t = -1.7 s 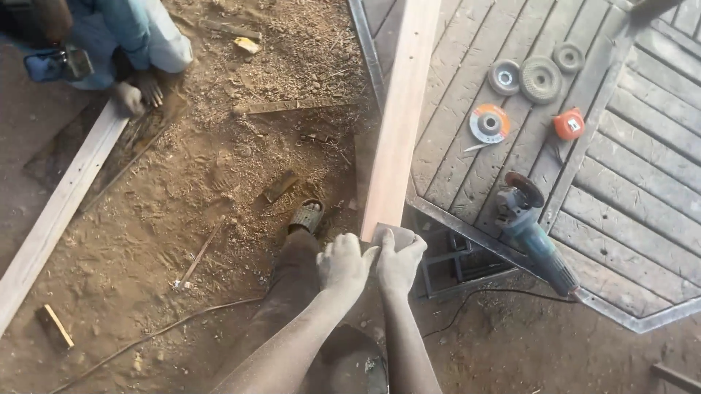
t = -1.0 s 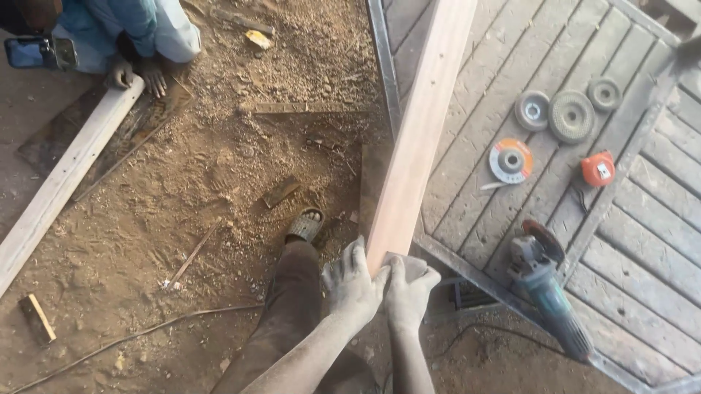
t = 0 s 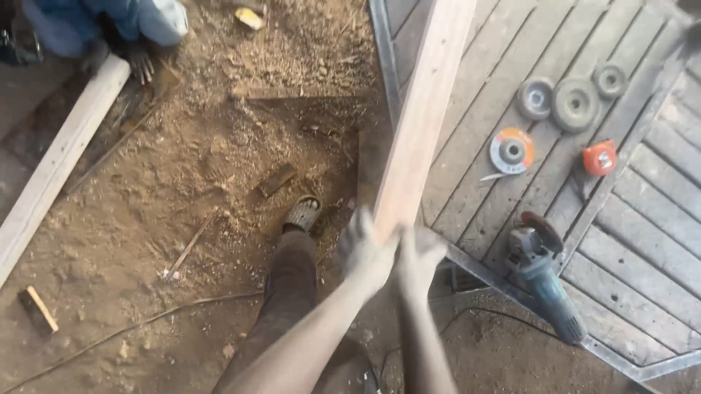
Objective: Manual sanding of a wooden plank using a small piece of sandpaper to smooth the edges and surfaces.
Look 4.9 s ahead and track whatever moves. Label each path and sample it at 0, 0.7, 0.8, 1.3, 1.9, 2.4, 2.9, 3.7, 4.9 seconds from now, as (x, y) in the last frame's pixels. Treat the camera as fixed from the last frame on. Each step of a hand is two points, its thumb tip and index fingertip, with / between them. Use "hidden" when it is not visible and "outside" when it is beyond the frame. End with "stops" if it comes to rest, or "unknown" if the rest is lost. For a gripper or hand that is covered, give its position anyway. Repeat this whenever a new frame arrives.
small dark piece of sandpaper: (419, 239) (418, 240) (405, 263) (406, 219) (388, 228) (397, 204) (399, 189) (382, 266) outside
left hand: (399, 228)/(361, 196) (403, 235)/(360, 203) (400, 241)/(353, 219) (382, 225)/(343, 208) (379, 216)/(360, 217) (384, 199)/(372, 215) (386, 173)/(382, 193) (363, 263)/(354, 277) outside
right hand: (402, 220)/(429, 233) (407, 232)/(431, 243) (398, 244)/(427, 252) (387, 221)/(425, 230) (383, 209)/(429, 204) (390, 193)/(424, 195) (393, 166)/(433, 166) (373, 253)/(403, 257) outside

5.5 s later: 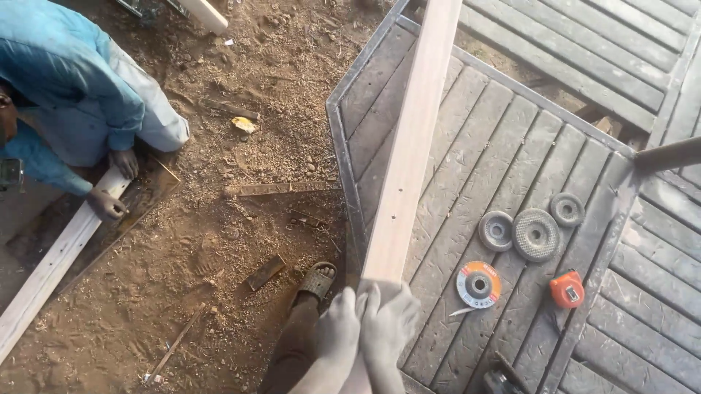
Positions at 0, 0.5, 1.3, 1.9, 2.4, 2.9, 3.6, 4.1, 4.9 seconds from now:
small dark piece of sandpaper: (379, 294) (424, 125) (413, 205) (426, 173) (421, 195) (406, 243) stops
left hand: (368, 290)/(354, 296) (410, 124)/(397, 132) (400, 206)/(376, 199) (415, 173)/(387, 147) (411, 187)/(383, 166) (399, 227)/(374, 213) stops
right hand: (376, 279)/(404, 278) (419, 121)/(447, 123) (406, 198)/(436, 202) (420, 168)/(445, 176) (420, 184)/(442, 195) (426, 305)/(431, 304) (432, 286)/(435, 278) (434, 282)/(440, 277) (435, 291)/(451, 279)

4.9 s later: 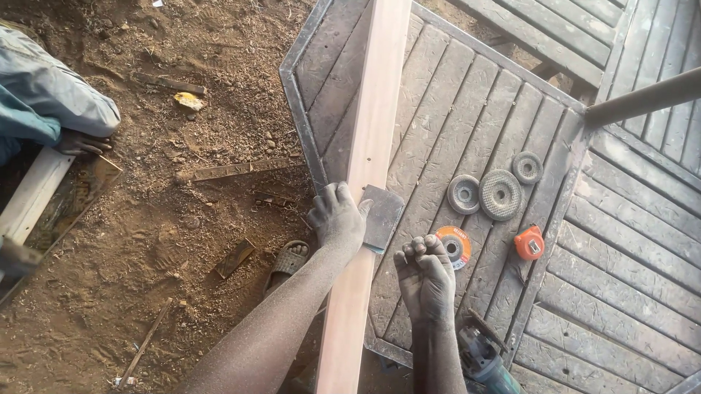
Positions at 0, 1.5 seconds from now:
small dark piece of sandpaper: (379, 217) (397, 126)
left hand: (372, 203)/(344, 187) (384, 125)/(350, 103)
right hand: (413, 259)/(428, 246) (394, 123)/(414, 135)

